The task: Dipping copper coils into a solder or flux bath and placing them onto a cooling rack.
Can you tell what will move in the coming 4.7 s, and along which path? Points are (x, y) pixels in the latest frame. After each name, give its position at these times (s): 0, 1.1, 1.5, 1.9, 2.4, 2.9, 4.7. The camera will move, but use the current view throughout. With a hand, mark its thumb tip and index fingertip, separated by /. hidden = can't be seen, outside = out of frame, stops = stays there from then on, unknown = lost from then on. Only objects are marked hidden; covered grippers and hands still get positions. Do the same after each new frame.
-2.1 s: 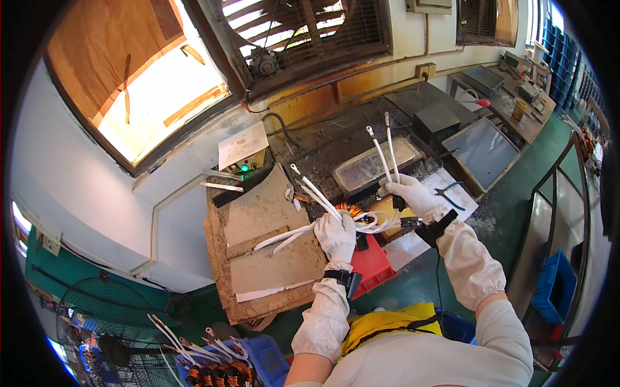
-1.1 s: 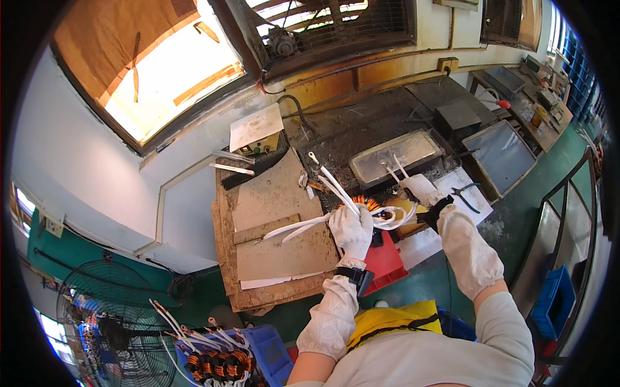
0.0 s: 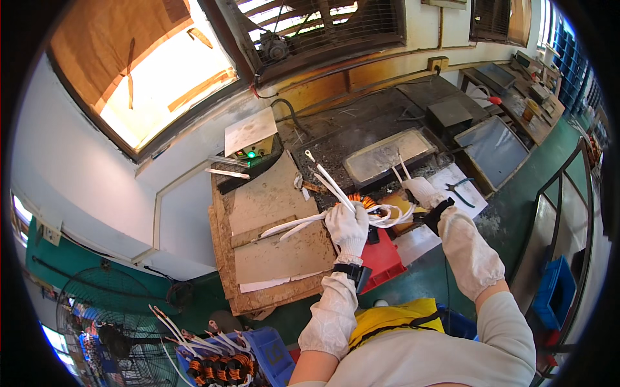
left hand: (357, 206)/(355, 207) (356, 206)/(355, 207) (356, 205)/(355, 207) (356, 205)/(355, 206) (355, 205)/(354, 206) (358, 203)/(355, 205) (403, 193)/(402, 186)
right hand: (403, 183)/(401, 192) (394, 176)/(389, 185) (400, 176)/(397, 187) (394, 177)/(390, 187) (394, 179)/(391, 188) (392, 185)/(387, 191) (402, 183)/(395, 175)

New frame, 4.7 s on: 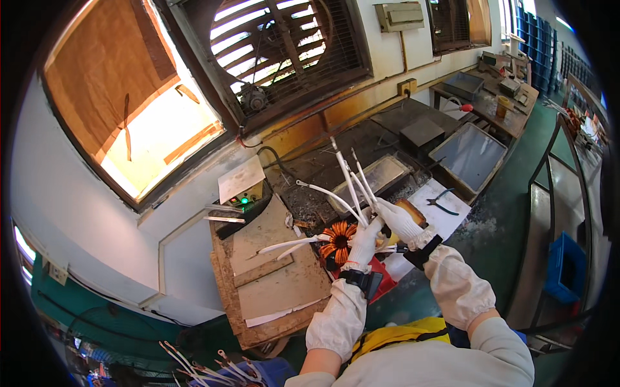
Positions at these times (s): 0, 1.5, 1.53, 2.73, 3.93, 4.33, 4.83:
left hand: (380, 215)/(380, 209) (365, 228)/(364, 223) (365, 228)/(364, 223) (390, 222)/(390, 217) (310, 263)/(306, 257) (362, 220)/(357, 213) (353, 215)/(361, 210)
right hand: (378, 205)/(372, 200) (418, 271)/(410, 271) (421, 268)/(412, 267) (378, 228)/(389, 218) (371, 222)/(373, 195) (366, 221)/(368, 198) (359, 234)/(356, 203)

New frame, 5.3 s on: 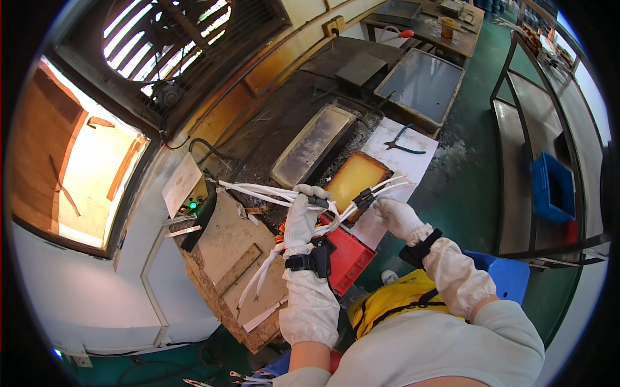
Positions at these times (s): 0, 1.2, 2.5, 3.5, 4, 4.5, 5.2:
left hand: (302, 195)/(310, 193) (303, 196)/(311, 193) (308, 197)/(315, 194) (311, 198)/(318, 194) (310, 195)/(315, 191) (315, 197)/(323, 194) (314, 198)/(322, 194)
right hand: (382, 200)/(377, 200) (387, 163)/(371, 172) (382, 168)/(370, 174) (369, 161)/(368, 178) (378, 155)/(373, 173) (363, 184)/(374, 199) (361, 180)/(371, 194)

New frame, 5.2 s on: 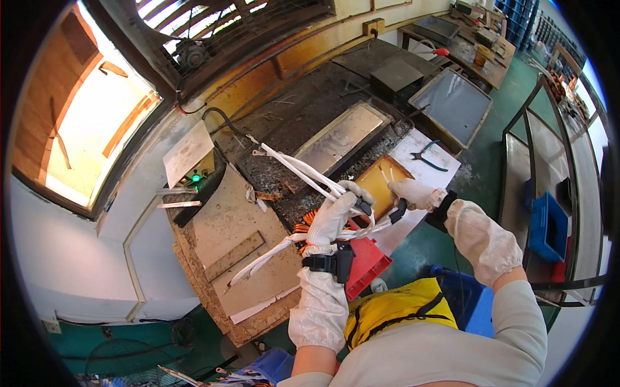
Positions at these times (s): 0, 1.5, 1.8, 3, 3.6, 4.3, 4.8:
left hand: (351, 195)/(357, 192) (343, 180)/(347, 180) (344, 181)/(349, 179) (343, 181)/(348, 180) (345, 182)/(349, 179) (341, 183)/(346, 179) (339, 184)/(342, 178)
right hand: (389, 185)/(395, 201) (345, 155)/(350, 169) (347, 156)/(351, 170) (345, 156)/(352, 170) (355, 159)/(361, 172) (374, 153)/(377, 170) (382, 161)/(382, 171)

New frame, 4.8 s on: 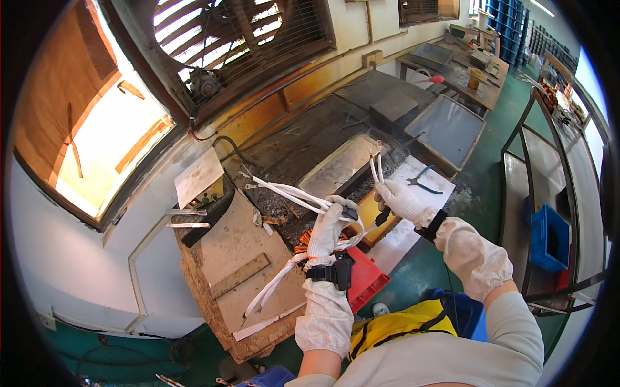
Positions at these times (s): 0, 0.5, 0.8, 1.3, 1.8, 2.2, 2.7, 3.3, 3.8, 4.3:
right hand: (378, 185)/(379, 195) (383, 203)/(386, 205) (381, 207)/(384, 205) (378, 212)/(381, 206) (377, 211)/(380, 204) (376, 210)/(382, 196) (361, 217)/(365, 191) (363, 218)/(367, 212) (364, 220)/(369, 215) (363, 222)/(371, 216)

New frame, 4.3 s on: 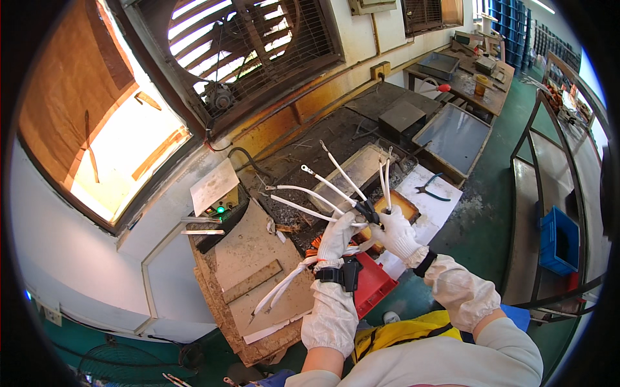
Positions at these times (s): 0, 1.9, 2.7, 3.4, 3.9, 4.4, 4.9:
copper toroidal coil with white leads: (326, 251) (326, 250) (327, 250) (328, 251) (329, 253) (334, 255) (418, 228)
left hand: (350, 215)/(352, 203) (350, 215)/(351, 203) (353, 219)/(355, 204) (332, 275)/(334, 268) (291, 268)/(301, 266) (289, 256)/(299, 262) (372, 209)/(379, 229)
right hand: (371, 228)/(379, 222) (371, 228)/(380, 221) (360, 229)/(370, 221) (366, 221)/(374, 216) (369, 221)/(375, 216) (375, 221)/(385, 220) (464, 212)/(467, 211)

